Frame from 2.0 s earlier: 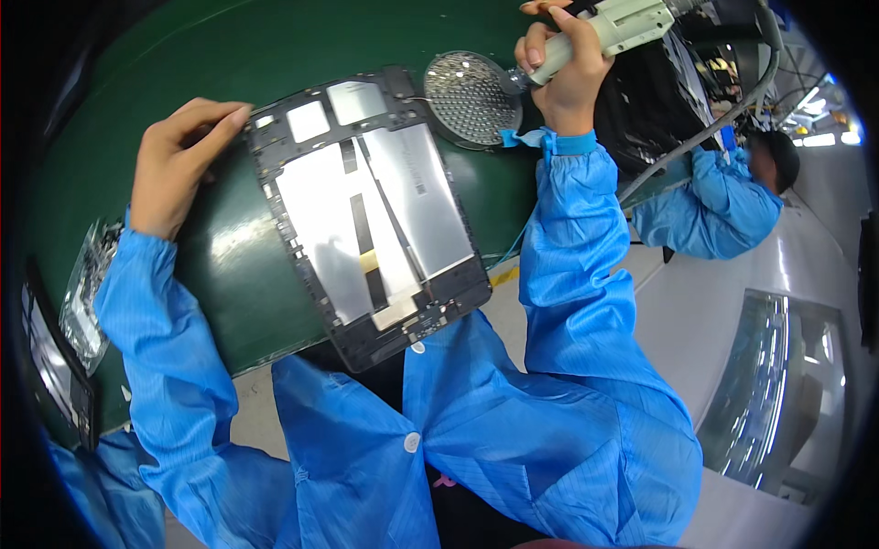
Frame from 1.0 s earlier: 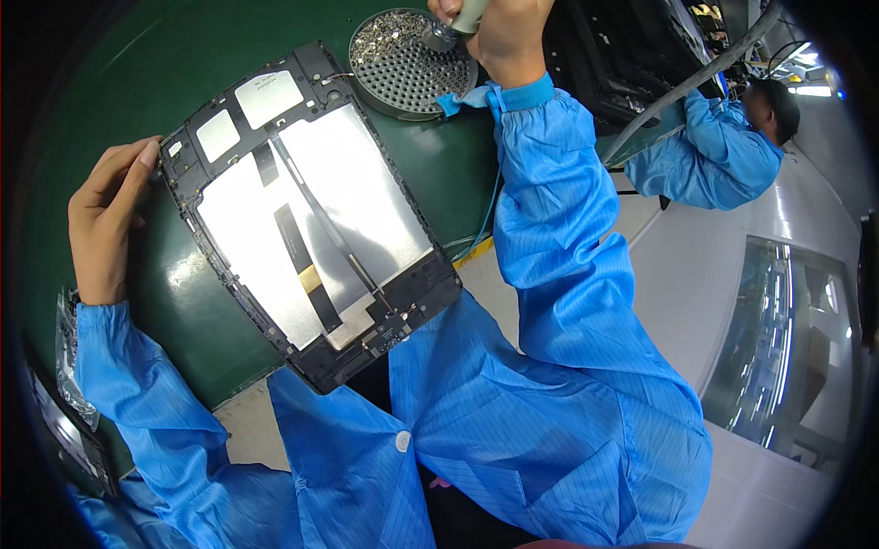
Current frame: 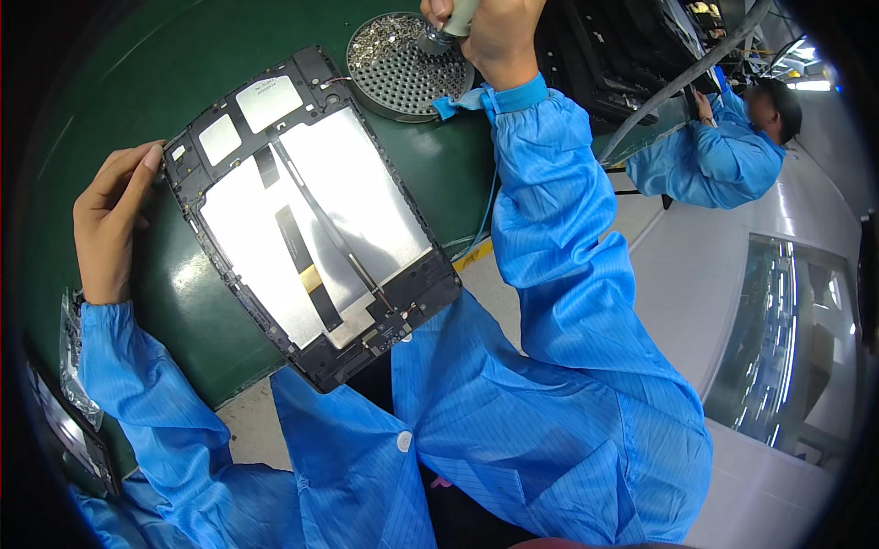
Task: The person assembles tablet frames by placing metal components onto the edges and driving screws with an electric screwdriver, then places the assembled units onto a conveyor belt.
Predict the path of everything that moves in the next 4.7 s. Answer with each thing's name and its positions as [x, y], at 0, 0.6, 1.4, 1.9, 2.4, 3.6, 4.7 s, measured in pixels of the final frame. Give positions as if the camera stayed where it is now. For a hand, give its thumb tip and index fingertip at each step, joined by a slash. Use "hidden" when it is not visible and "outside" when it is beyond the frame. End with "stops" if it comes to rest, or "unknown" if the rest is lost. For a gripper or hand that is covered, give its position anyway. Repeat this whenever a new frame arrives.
pale green electric screwdriver: [460, 16] [453, 14] [460, 2] outside [164, 74] [154, 97] [144, 121]
left hand: [151, 157]/[157, 149] [151, 158]/[158, 147] [154, 155]/[162, 145] [162, 156]/[168, 144] [187, 126]/[192, 121] [183, 129]/[189, 125] [179, 135]/[184, 122]

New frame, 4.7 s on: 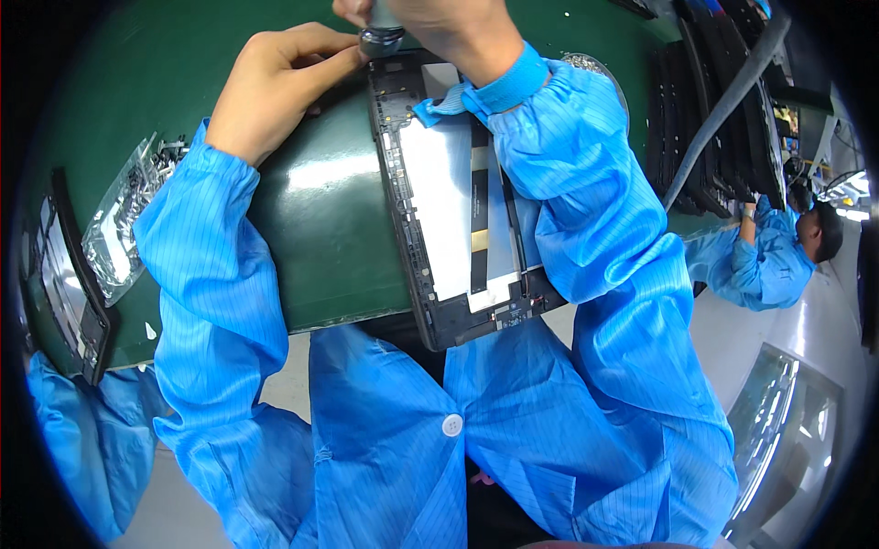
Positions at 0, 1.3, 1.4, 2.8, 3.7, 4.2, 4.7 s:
pale green electric screwdriver: [383, 19] [696, 68] [699, 72] [705, 51] [704, 41] [708, 52] [706, 55]
black tablet frame with silver panels: [464, 203] [522, 230] [524, 230] hidden hidden hidden hidden
black tablet frame with silver panels: hidden hidden hidden outside [424, 143] [447, 178] [447, 178]
left hand: [364, 55]/[362, 46] [553, 89]/[559, 80] [556, 90]/[564, 81] outside [369, 119]/[307, 79] [130, 194]/[94, 214] [135, 226]/[120, 235]
right hand: outside [707, 11]/[703, 9] [711, 18]/[707, 15] [672, 19]/[670, 10] [661, 12]/[658, 2] [662, 22]/[652, 5] [664, 23]/[652, 6]

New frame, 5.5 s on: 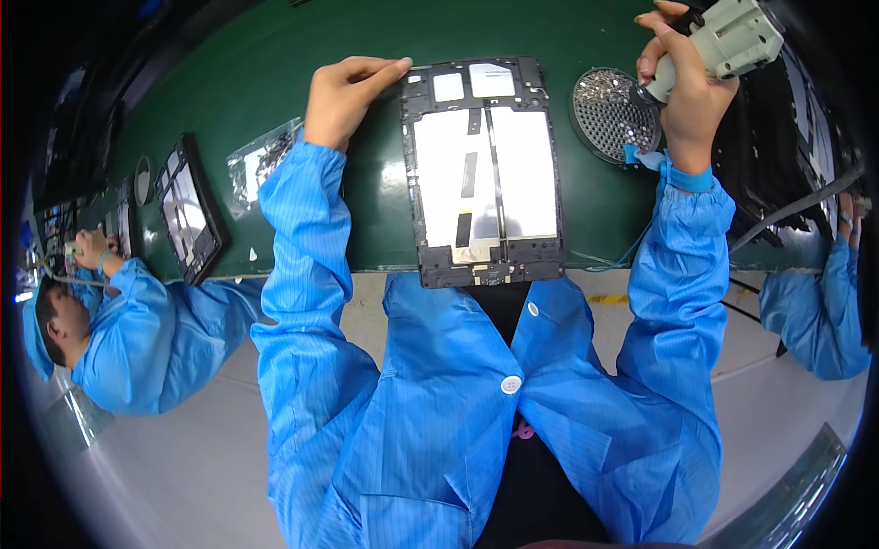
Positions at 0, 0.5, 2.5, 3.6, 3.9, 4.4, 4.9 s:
pale green electric screwdriver: [717, 48] [684, 93] [657, 99] [444, 78] [440, 86] [431, 98] [424, 100]
left hand: [403, 70]/[399, 69] [406, 82]/[404, 75] [388, 88]/[391, 78] [434, 100]/[444, 93] [429, 98]/[440, 91] [434, 96]/[443, 98] [428, 98]/[439, 90]
right hand: [664, 24]/[667, 8] [693, 33]/[675, 24] [663, 40]/[647, 44] [396, 4]/[388, 25] outside/[378, 10] [386, 5]/[374, 19] [367, 24]/[363, 33]

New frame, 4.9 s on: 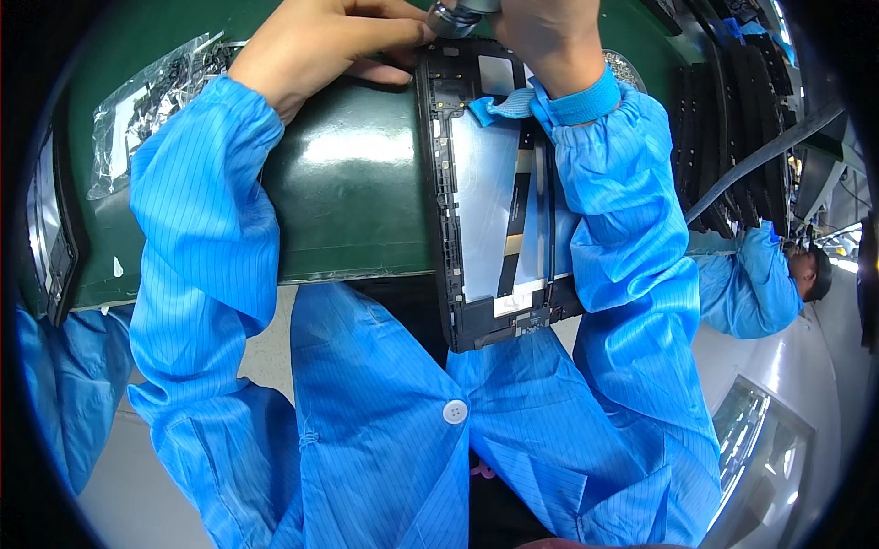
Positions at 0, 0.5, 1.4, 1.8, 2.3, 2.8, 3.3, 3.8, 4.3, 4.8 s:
pale green electric screwdriver: [467, 10] outside hidden outside outside hidden hidden hidden hidden hidden
left hand: [406, 30]/[412, 28] [402, 28]/[405, 31] [360, 30]/[365, 30] [369, 26]/[369, 30] [368, 25]/[372, 23] [373, 22]/[374, 22] [367, 23]/[370, 18] [353, 16]/[357, 13] [350, 7]/[353, 5] [353, 2]/outside

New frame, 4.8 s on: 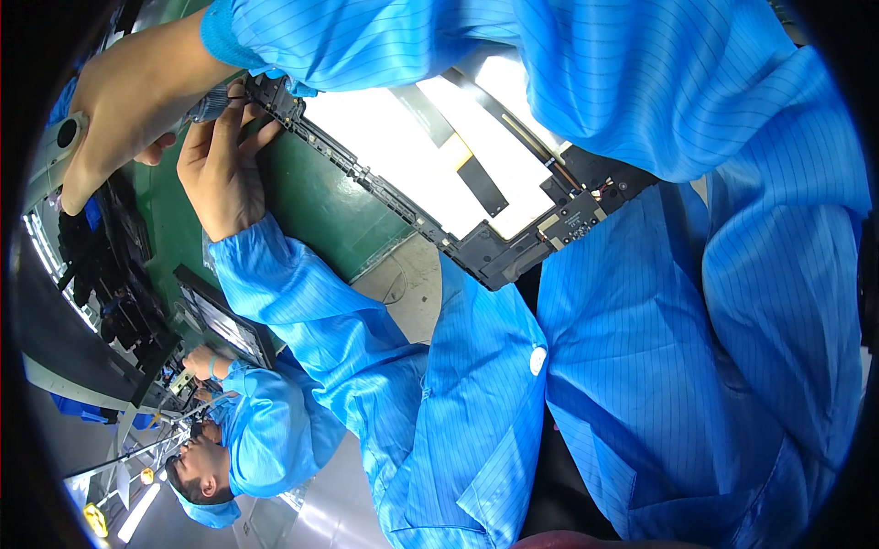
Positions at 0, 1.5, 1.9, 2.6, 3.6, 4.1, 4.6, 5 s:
pale green electric screwdriver: [62, 148] [66, 146] [71, 156] [74, 158] [71, 147] [78, 129] [106, 103] [156, 0]
black tablet frame with silver panels: [444, 141] [444, 141] [444, 141] [444, 141] [444, 141] [444, 141] [444, 141] [446, 94]
left hand: [224, 107]/[228, 90] [229, 103]/[236, 93] [225, 106]/[229, 91] [225, 106]/[229, 91] [236, 102]/[239, 87] [237, 109]/[246, 95] [319, 116]/[251, 100] [326, 101]/[248, 77]
right hand: [103, 222]/[128, 179] [90, 227]/[114, 180] [110, 214]/[139, 167] [97, 212]/[128, 166] [114, 188]/[145, 149] [115, 171]/[148, 134] [98, 182]/[132, 136] unknown

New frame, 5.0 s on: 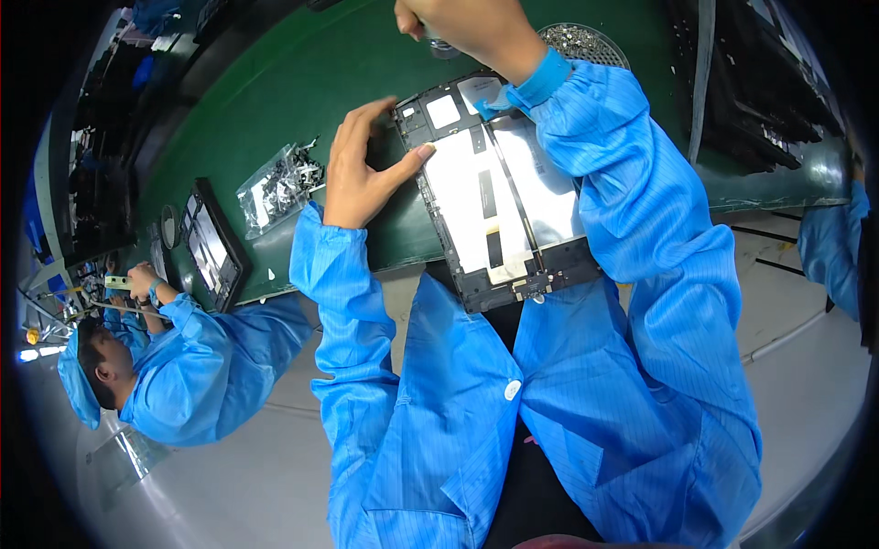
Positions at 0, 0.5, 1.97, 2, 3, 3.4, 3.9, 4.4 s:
pale green electric screwdriver: [439, 38] outside outside hidden outside outside outside outside
black tablet frame with silver panels: [499, 192] [487, 192] outside outside hidden hidden hidden hidden
black tablet frame with silver panels: hidden outside outside outside [461, 162] stops
small metal component: hidden hidden hidden hidden [327, 194] [325, 204] [332, 184] [375, 89]
left hand: [427, 152]/[391, 98] [467, 264]/[435, 246] outside outside [316, 201]/[308, 194] [319, 216]/[312, 213] [330, 199]/[324, 197] [361, 94]/[367, 89]

